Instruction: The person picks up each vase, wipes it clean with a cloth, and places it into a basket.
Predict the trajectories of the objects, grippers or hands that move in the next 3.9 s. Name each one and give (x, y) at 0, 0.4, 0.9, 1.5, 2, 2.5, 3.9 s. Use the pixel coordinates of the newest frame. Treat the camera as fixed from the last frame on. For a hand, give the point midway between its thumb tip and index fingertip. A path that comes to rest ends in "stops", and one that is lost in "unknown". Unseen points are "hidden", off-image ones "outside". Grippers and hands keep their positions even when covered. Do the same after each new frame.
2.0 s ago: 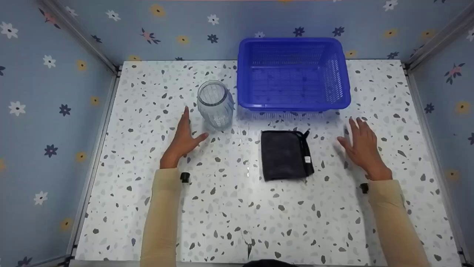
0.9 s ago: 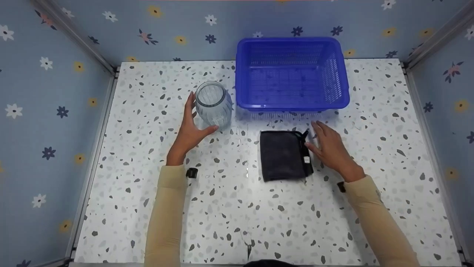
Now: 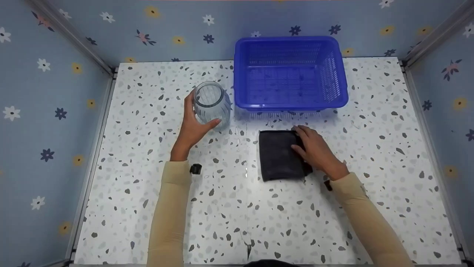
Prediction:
clear ribbed glass vase: (212, 106) (212, 106) (212, 106) (212, 106) (212, 106) (213, 107) (222, 117)
left hand: (203, 101) (204, 100) (204, 100) (204, 100) (204, 100) (206, 101) (216, 112)
right hand: (287, 132) (286, 133) (271, 134) (259, 139) (262, 137) (266, 132) (282, 124)

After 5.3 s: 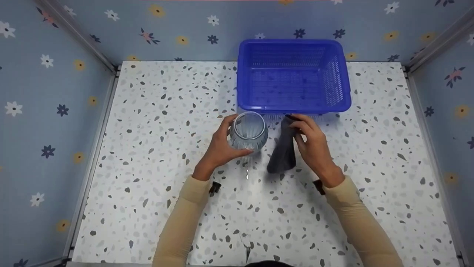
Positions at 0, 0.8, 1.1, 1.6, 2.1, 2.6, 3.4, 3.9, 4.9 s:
clear ribbed glass vase: (249, 133) (263, 139) (265, 139) stops
left hand: (242, 130) (256, 135) (259, 136) stops
right hand: (287, 125) (289, 123) (289, 121) (289, 127) (285, 137) stops

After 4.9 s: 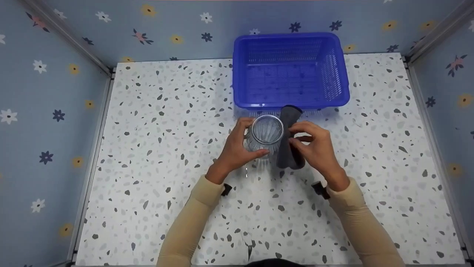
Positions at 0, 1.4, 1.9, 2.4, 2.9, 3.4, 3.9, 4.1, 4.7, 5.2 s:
dark gray cloth: (288, 139) (288, 147) (286, 149) (285, 152) (289, 147) (293, 142) (292, 142) (291, 144) (288, 154) (285, 159)
right hand: (283, 131) (285, 133) (285, 134) (285, 137) (288, 134) (289, 130) (287, 129) (288, 131) (286, 137) (281, 141)

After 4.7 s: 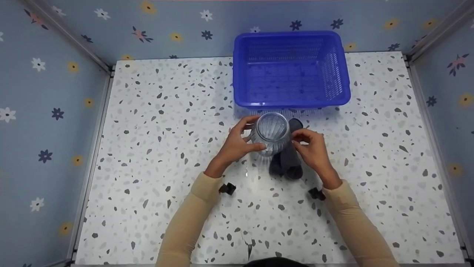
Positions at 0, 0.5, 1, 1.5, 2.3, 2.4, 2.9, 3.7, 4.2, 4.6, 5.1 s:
dark gray cloth: (288, 154) (285, 158) (287, 155) (293, 144) (293, 141) (293, 142) (291, 146) (286, 155) (290, 147) (294, 141) (292, 142)

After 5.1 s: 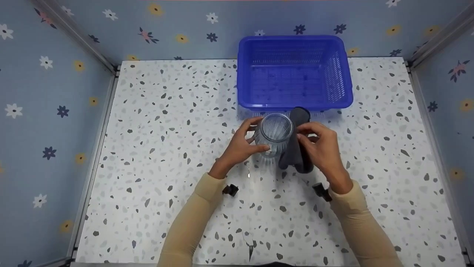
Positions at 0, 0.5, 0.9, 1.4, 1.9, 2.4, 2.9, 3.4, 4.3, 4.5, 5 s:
dark gray cloth: (295, 143) (293, 148) (288, 159) (287, 159) (295, 145) (297, 142) (294, 147) (288, 158) (293, 151) (296, 144) (296, 143)
right hand: (291, 128) (292, 134) (286, 140) (284, 141) (292, 131) (291, 129) (292, 132) (286, 141) (291, 134) (293, 130) (292, 129)

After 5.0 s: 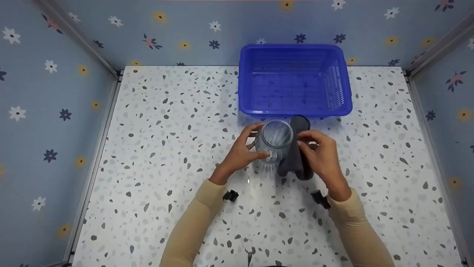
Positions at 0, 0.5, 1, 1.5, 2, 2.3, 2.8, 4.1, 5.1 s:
dark gray cloth: (296, 150) (290, 161) (287, 167) (291, 161) (297, 152) (297, 150) (296, 152) (291, 163) (297, 149)
right hand: (292, 136) (289, 144) (285, 150) (288, 143) (293, 136) (291, 135) (293, 138) (287, 144) (292, 135)

